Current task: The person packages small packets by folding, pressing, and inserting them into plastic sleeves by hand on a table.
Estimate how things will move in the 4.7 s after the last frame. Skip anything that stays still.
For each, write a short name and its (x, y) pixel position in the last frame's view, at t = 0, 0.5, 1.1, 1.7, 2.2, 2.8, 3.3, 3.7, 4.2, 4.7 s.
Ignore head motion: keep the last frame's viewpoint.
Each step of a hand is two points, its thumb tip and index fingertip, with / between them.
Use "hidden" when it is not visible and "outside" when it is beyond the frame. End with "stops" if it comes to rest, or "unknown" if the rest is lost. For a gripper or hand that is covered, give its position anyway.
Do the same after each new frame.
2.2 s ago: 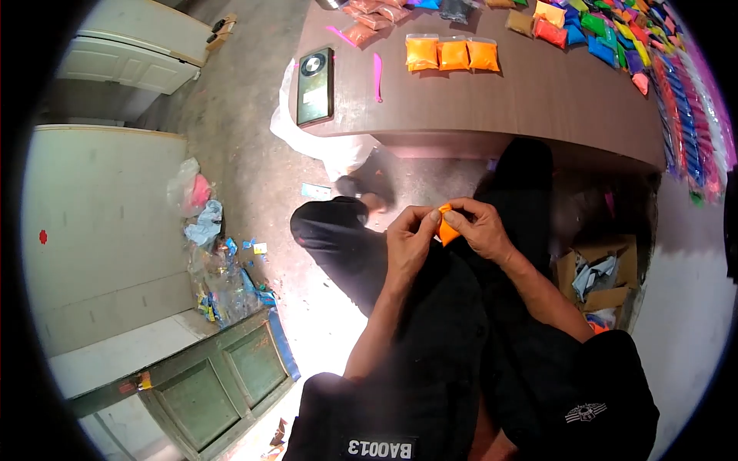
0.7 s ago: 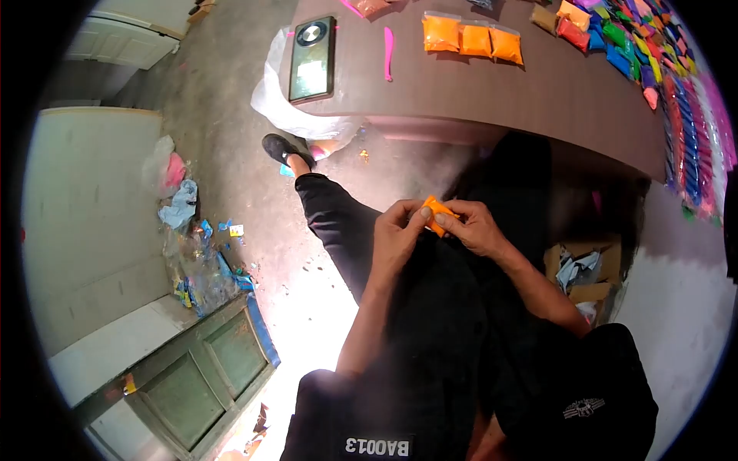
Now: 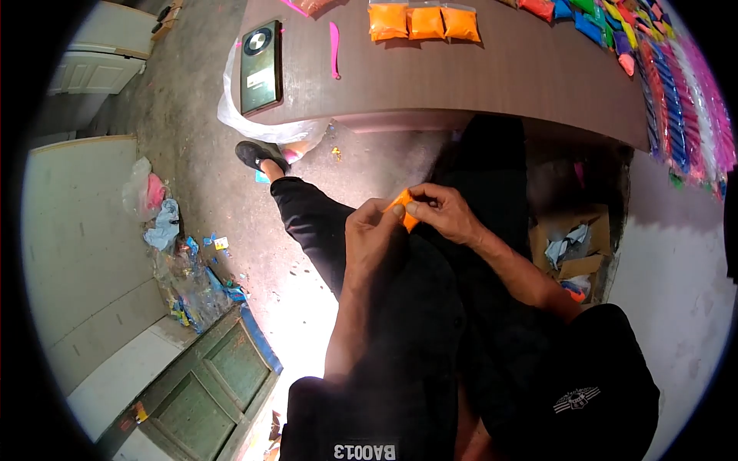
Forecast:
orange clay packet: (406, 210) (413, 206) (411, 202) (409, 194) (414, 193) (413, 202) stops
left hand: (401, 207)/(402, 206) (414, 210)/(412, 210) (417, 210)/(414, 206) (417, 208)/(412, 198) (417, 207)/(412, 199) (409, 202)/(409, 200) stops
right hand: (409, 205)/(403, 203) (417, 195)/(410, 196) (417, 195)/(410, 192) (417, 195)/(410, 186) (419, 192)/(414, 184) (417, 196)/(414, 194) (418, 197)/(415, 198) (418, 198)/(414, 198) (412, 204)/(407, 199) (418, 211)/(414, 204)

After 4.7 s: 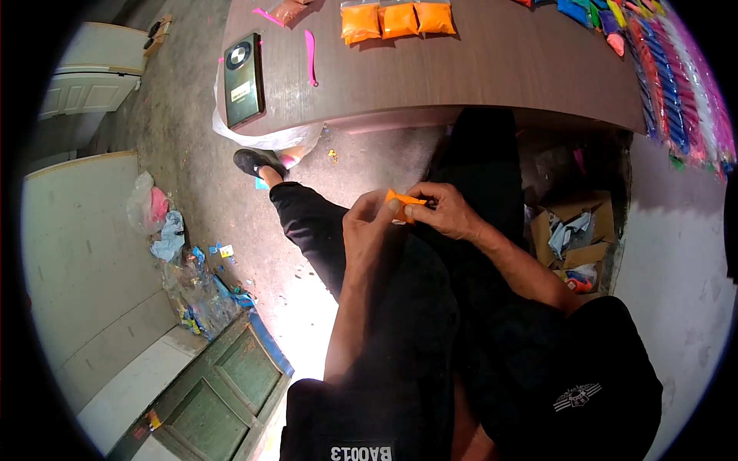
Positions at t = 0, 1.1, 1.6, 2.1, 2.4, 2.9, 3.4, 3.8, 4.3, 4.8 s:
orange clay packet: (402, 206) (403, 212) (387, 216) (363, 220) (344, 233) (319, 243) (318, 227) (344, 202) (380, 162) (383, 119)
left hand: (394, 198)/(393, 195) (392, 205)/(396, 203) (371, 211)/(378, 210) (346, 218)/(355, 218) (328, 228)/(339, 227) (305, 244)/(312, 242) (312, 233)/(317, 228) (345, 205)/(349, 198) (379, 169)/(381, 167) (380, 117)/(383, 112)
right hand: (407, 210)/(403, 203) (406, 206)/(402, 202) (387, 206)/(385, 205) (365, 214)/(365, 209) (341, 228)/(345, 225) (319, 239)/(321, 236) (318, 216)/(319, 215) (347, 193)/(347, 192) (387, 153)/(383, 150) (395, 109)/(386, 107)

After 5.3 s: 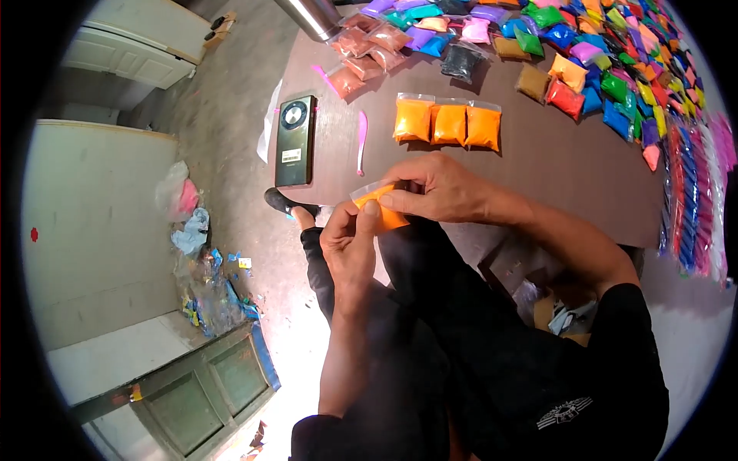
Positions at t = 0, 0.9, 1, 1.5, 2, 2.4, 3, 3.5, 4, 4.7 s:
orange clay packet: (381, 205) (387, 195) (387, 194) (389, 192) (389, 191) (388, 194) (391, 202) (391, 207) (397, 211) (394, 205)
left hand: (368, 206)/(374, 203) (388, 203)/(389, 199) (387, 204)/(388, 200) (394, 208)/(392, 201) (396, 207)/(391, 198) (390, 210)/(388, 199) (385, 206)/(385, 202) (380, 205)/(383, 204) (377, 208)/(380, 202) (380, 209)/(381, 198)
right hand: (392, 198)/(391, 195) (397, 191)/(392, 181) (397, 191)/(393, 181) (400, 189)/(397, 183) (401, 186)/(394, 176) (399, 191)/(397, 182) (400, 196)/(397, 189) (399, 198)/(402, 195) (402, 200)/(403, 196) (402, 202)/(398, 191)

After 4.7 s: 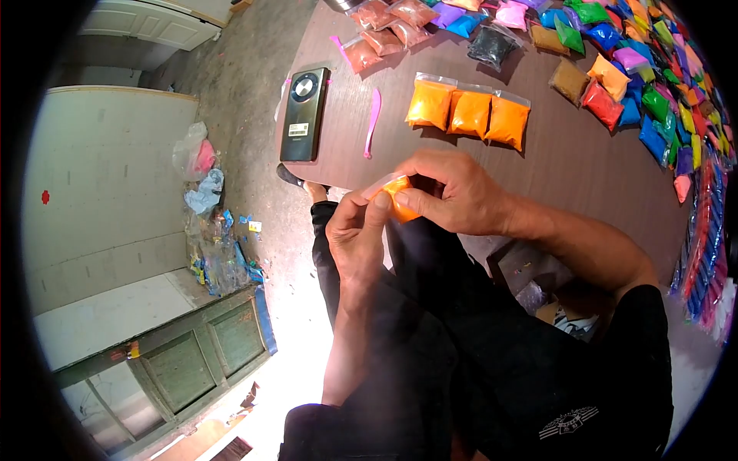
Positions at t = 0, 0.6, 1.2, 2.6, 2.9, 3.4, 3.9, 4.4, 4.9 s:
orange clay packet: (397, 197) (390, 197) (394, 192) (393, 195) (401, 200) (403, 204) (408, 210) (544, 194) (543, 199)
pink plastic sculpting knife: (372, 121) (372, 121) (372, 121) (372, 121) (372, 121) (372, 121) (372, 121) (374, 117) (364, 149)
left hand: (381, 199)/(385, 187) (382, 201)/(384, 197) (398, 201)/(397, 194) (395, 208)/(395, 193) (392, 204)/(394, 195) (386, 201)/(390, 200) (385, 197)/(391, 194) (358, 143)/(355, 144) (346, 170)/(345, 169)
right hand: (405, 196)/(403, 182) (402, 198)/(397, 180) (404, 185)/(400, 176) (404, 192)/(401, 181) (404, 194)/(401, 185) (406, 192)/(405, 185) (411, 194)/(407, 191) (559, 194)/(564, 178) (550, 229)/(562, 206)

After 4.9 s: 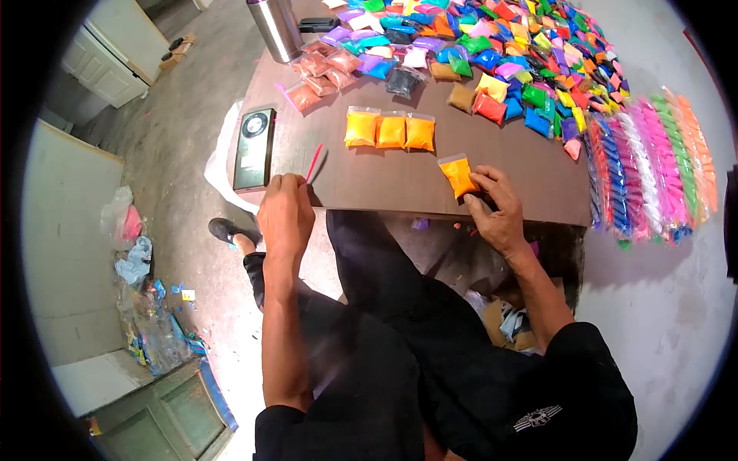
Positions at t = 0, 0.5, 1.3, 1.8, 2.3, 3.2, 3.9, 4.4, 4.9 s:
orange clay packet: (458, 176) (451, 176) (395, 195) (396, 196) (397, 195) (401, 197) (398, 197) (399, 195) (430, 187)
pink plastic sculpting knife: (311, 168) (361, 209) (303, 219) (366, 206) (371, 192) (392, 177) (391, 200) (357, 196) (408, 195)
left hand: (301, 183)/(298, 184) (354, 225)/(355, 218) (291, 234)/(295, 222) (358, 214)/(352, 208) (362, 199)/(359, 197) (381, 181)/(378, 182) (380, 204)/(374, 205) (354, 205)/(352, 202) (403, 200)/(397, 197)
right hand: (470, 198)/(473, 176) (463, 197)/(463, 177) (411, 213)/(406, 198) (410, 215)/(403, 196) (411, 213)/(405, 199) (413, 214)/(408, 203) (413, 214)/(407, 202) (411, 214)/(407, 194) (442, 197)/(450, 184)

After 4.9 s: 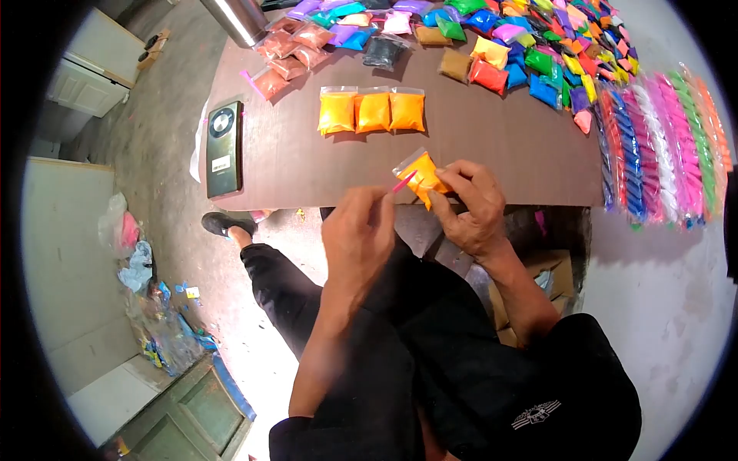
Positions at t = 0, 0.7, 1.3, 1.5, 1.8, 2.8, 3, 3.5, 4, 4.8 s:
pink plastic sculpting knife: (397, 188) (413, 171) (403, 155) (411, 184) (390, 174) (412, 196) (388, 183) (356, 184) (283, 144) (278, 143)
left hand: (389, 196)/(383, 194) (406, 179)/(401, 178) (397, 161)/(392, 160) (405, 191)/(398, 192) (381, 184)/(375, 186) (410, 205)/(405, 204) (389, 192)/(381, 197) (351, 194)/(345, 195) (282, 150)/(278, 154) (278, 148)/(274, 150)
right hand: (437, 188)/(445, 172) (436, 191)/(440, 178) (436, 192)/(441, 178) (434, 189)/(439, 177) (435, 185)/(439, 179) (440, 180)/(433, 169) (439, 180)/(432, 169) (440, 182)/(435, 170) (416, 218)/(415, 173) (414, 215)/(409, 167)

